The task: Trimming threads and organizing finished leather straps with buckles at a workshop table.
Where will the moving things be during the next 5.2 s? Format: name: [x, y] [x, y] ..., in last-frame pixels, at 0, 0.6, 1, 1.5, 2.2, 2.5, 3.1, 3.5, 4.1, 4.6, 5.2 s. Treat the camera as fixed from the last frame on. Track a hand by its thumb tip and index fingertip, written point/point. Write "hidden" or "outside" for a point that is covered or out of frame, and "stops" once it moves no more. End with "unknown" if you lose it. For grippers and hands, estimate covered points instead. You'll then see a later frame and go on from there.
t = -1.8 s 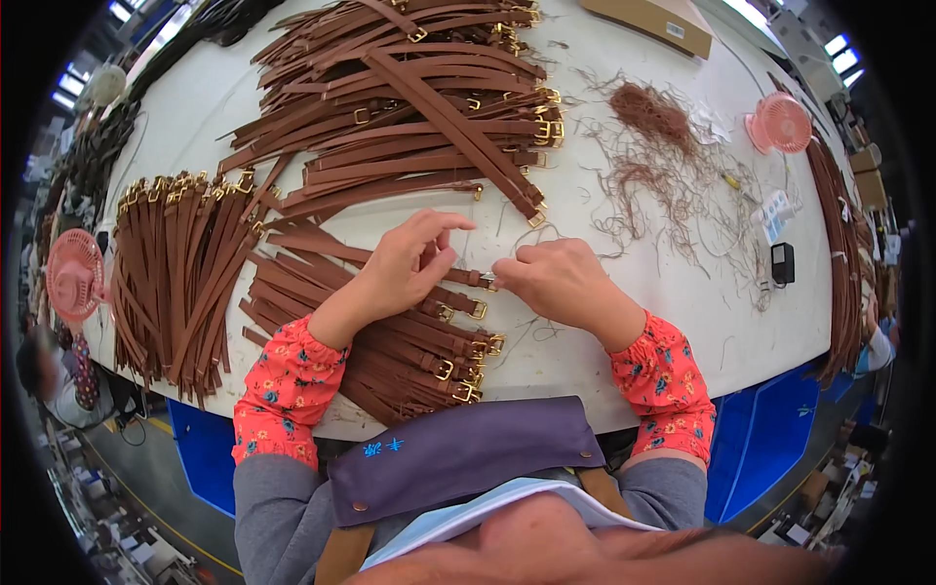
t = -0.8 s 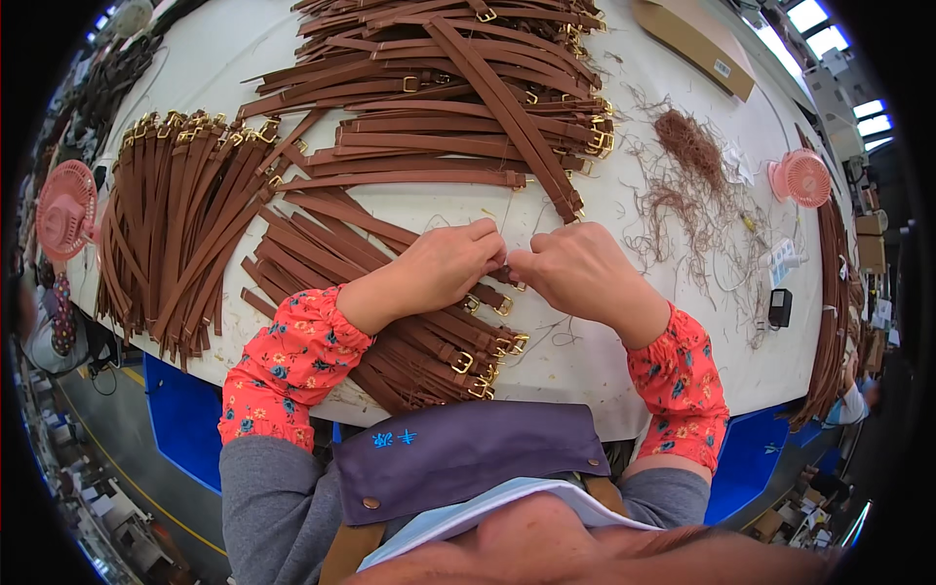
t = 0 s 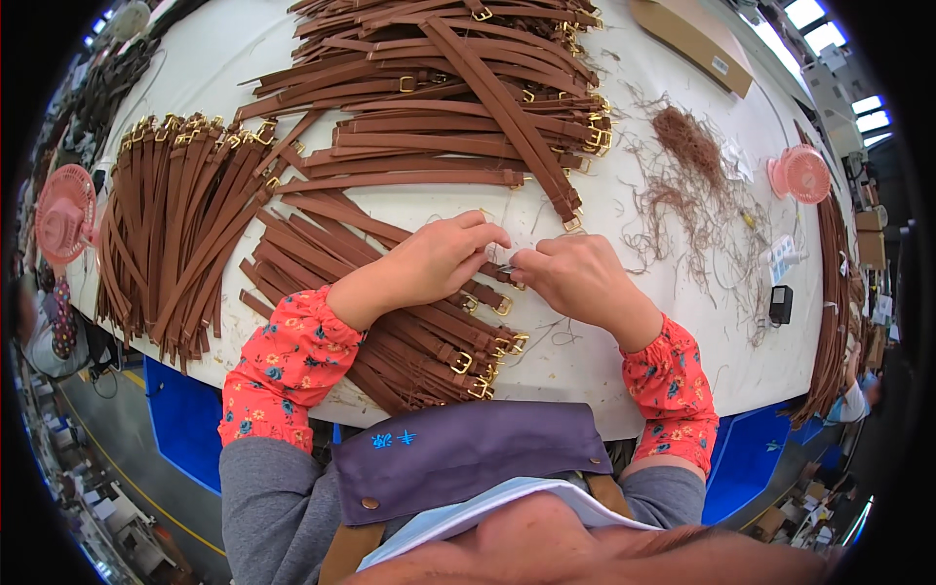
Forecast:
small metal thread snips: [507, 269] [505, 267] [502, 269] [554, 209] [544, 229] [533, 201] [546, 232] [556, 247] [531, 251] [534, 256] [511, 259]
brown leather strap with gold buckle: [510, 121] [510, 121] [510, 121] [507, 107] [402, 211] [403, 212] [406, 218] [408, 216] [400, 219] [411, 222] [415, 223]
left hand: [487, 256]/[498, 247] [487, 264]/[487, 258] [484, 257]/[485, 249] [486, 276]/[492, 267] [483, 247]/[489, 239] [484, 247]/[490, 241] [489, 242]/[487, 233] [487, 267]/[503, 243] [468, 194]/[474, 196] [491, 262]/[508, 250] [492, 256]/[493, 250]
right hand: [517, 275]/[533, 268] [515, 274]/[523, 265] [514, 275]/[527, 270] [550, 214]/[549, 174] [524, 236]/[528, 210] [501, 197]/[511, 204] [524, 246]/[514, 233] [539, 254]/[543, 233] [530, 255]/[531, 243] [534, 261]/[536, 246] [520, 269]/[527, 257]

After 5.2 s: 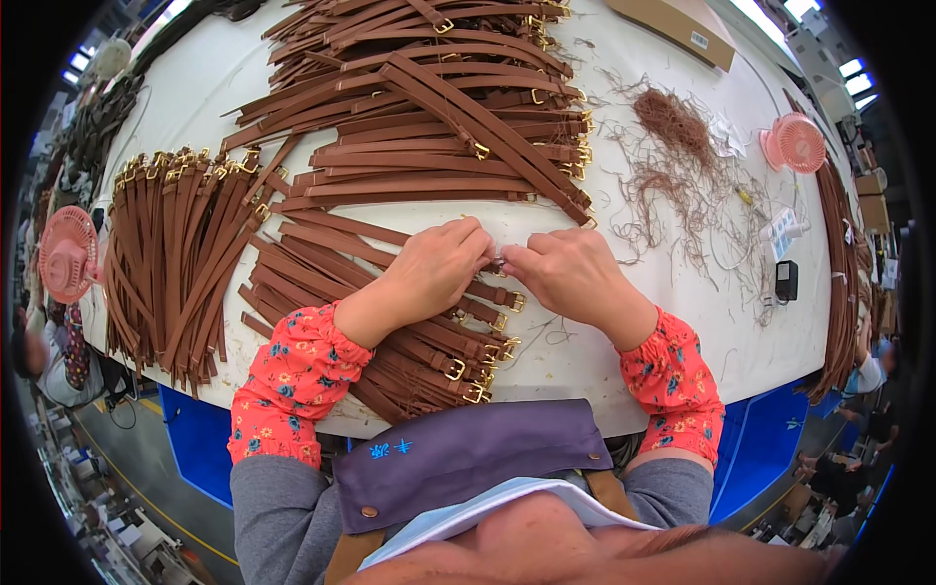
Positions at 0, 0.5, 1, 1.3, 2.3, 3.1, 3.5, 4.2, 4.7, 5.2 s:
small metal thread snips: [500, 262] [501, 262] [502, 263] [497, 256] hidden [484, 260] [485, 260] [501, 271] [512, 279] [517, 292]
brown leather strap with gold buckle: [395, 237] [395, 238] [418, 244] [384, 234] [389, 235] [384, 233] [388, 234] [390, 233] [379, 233] [386, 235]
left hand: [481, 260]/[481, 254] [478, 265]/[480, 257] [416, 193]/[415, 181] [469, 262]/[473, 254] [474, 258]/[468, 247] [463, 259]/[472, 249] [465, 258]/[466, 252] [470, 260]/[470, 252] [460, 263]/[474, 238] [464, 275]/[472, 248]
right hand: [510, 270]/[516, 258] [523, 266]/[527, 264] [513, 268]/[522, 262] [511, 262]/[519, 254] [499, 257]/[512, 248] [498, 265]/[512, 257] [496, 267]/[511, 259] [495, 266]/[516, 261] [515, 287]/[509, 262] [524, 294]/[506, 279]

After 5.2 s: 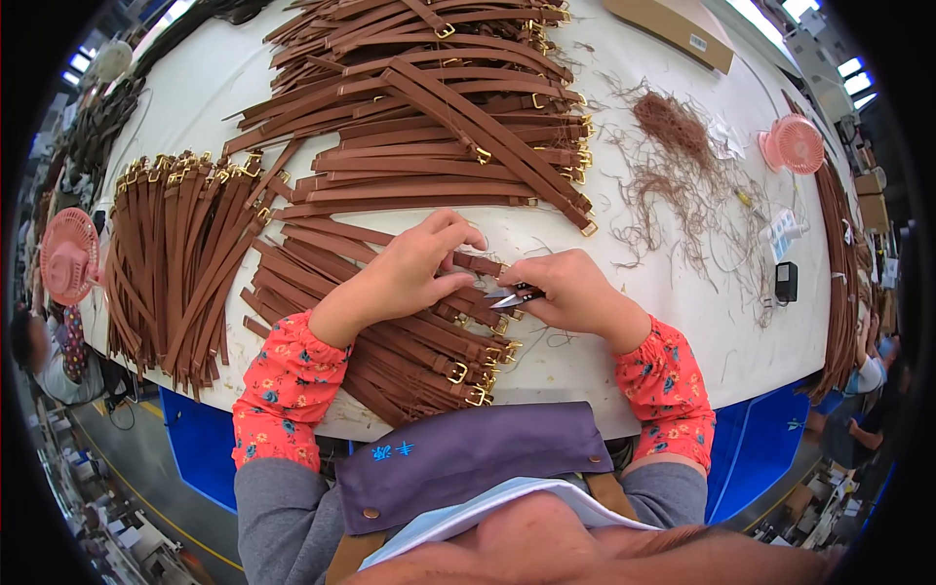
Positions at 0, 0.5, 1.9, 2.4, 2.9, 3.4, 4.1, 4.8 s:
small metal thread snips: [518, 295] [504, 290] [562, 270] [516, 301] [510, 268] [492, 274] stops
brown leather strap with gold buckle: [388, 240] [363, 238] [369, 235] [397, 237] [390, 245] stops
left hand: [465, 279]/[473, 253] [439, 233]/[438, 225] [443, 263]/[449, 249] [467, 281]/[473, 263] [462, 288]/[470, 263] [462, 288]/[466, 273] stops
right hand: [525, 298]/[507, 283] [513, 294]/[485, 269] [561, 285]/[563, 276] [530, 303]/[505, 277] [514, 280]/[511, 261] [503, 280]/[495, 266] stops

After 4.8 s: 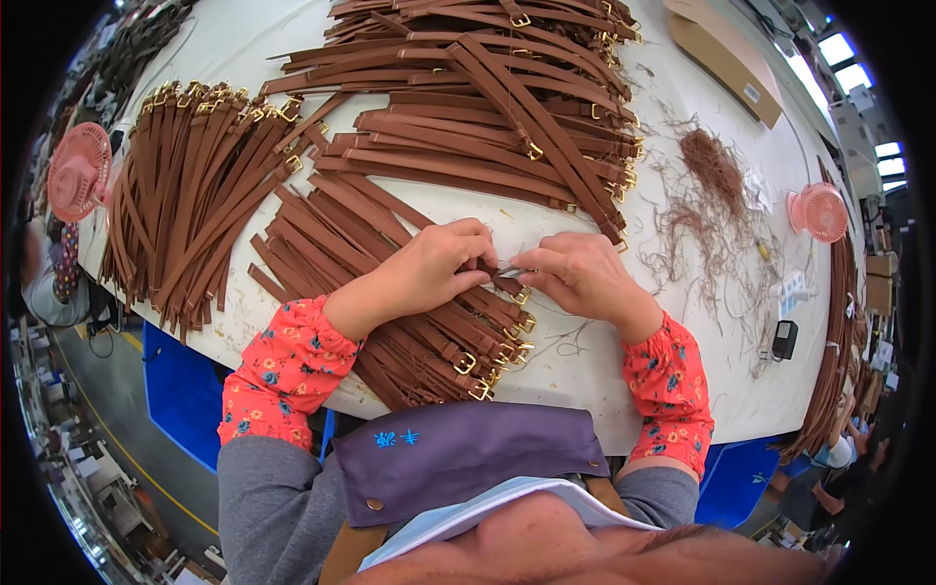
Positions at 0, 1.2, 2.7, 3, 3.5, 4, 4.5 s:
small metal thread snips: [510, 269] [548, 260] [542, 270] [537, 254] [551, 264] [535, 278] [511, 274]
left hand: [482, 280]/[487, 266] [498, 266]/[508, 245] [499, 276]/[497, 268] [501, 276]/[493, 267] [503, 281]/[505, 265] [501, 252]/[490, 247] [503, 259]/[493, 254]
right hand: [524, 279]/[520, 266] [530, 266]/[533, 256] [532, 272]/[536, 271] [515, 258]/[521, 260] [527, 266]/[532, 275] [531, 285]/[538, 269] [525, 281]/[536, 280]

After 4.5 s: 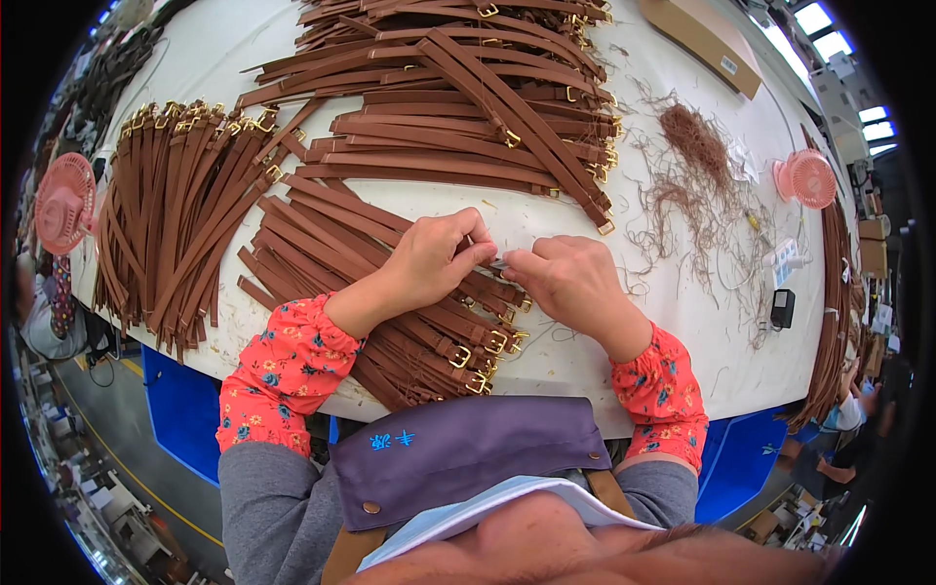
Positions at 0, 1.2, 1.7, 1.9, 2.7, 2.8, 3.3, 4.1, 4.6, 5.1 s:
small metal thread snips: [499, 265] [551, 273] [525, 264] [513, 267] [508, 269] [507, 269] [534, 271] [522, 276] stops
brown leather strap with gold buckle: [399, 224] [406, 226] [409, 228] [407, 225] [405, 227] [405, 227] [403, 228] [416, 232] stops
left hand: [489, 251]/[479, 246] [486, 270]/[499, 251] [487, 271]/[498, 255] stops
right hand: [513, 271]/[524, 268] [542, 289]/[540, 267] [536, 276]/[538, 264] [528, 271]/[526, 259] [519, 275]/[521, 266] [520, 275]/[521, 267] [541, 275]/[540, 267] [528, 284]/[537, 278] [529, 284]/[545, 281] [532, 286]/[532, 273]

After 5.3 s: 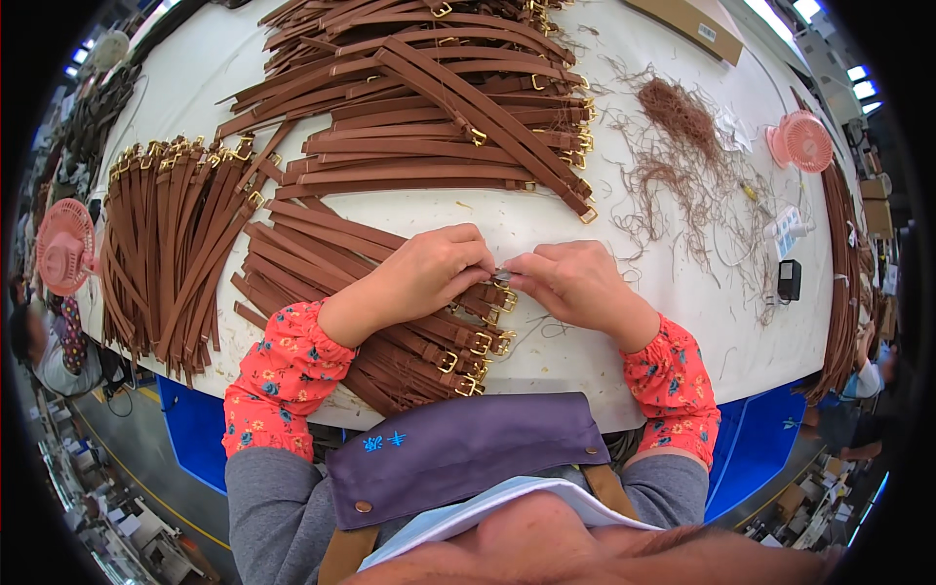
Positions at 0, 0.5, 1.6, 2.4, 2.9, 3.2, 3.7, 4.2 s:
small metal thread snips: [503, 273] [504, 274] [494, 268] [505, 250] [492, 266] [493, 266] [541, 230] [584, 199]
brown leather strap with gold buckle: [395, 241] [397, 242] [390, 238] [374, 234] [379, 235] [381, 236] [384, 237] [368, 251]
left hand: [481, 279]/[487, 269] [487, 273]/[483, 267] [473, 269]/[472, 263] [452, 217]/[452, 208] [472, 262]/[470, 255] [475, 264]/[470, 257] [468, 245]/[466, 236] [468, 299]/[465, 293]
right hand: [515, 281]/[521, 273] [513, 282]/[521, 274] [505, 277]/[515, 270] [508, 262]/[517, 257] [504, 272]/[507, 264] [503, 272]/[509, 265] [507, 270]/[507, 260] [570, 201]/[582, 176]

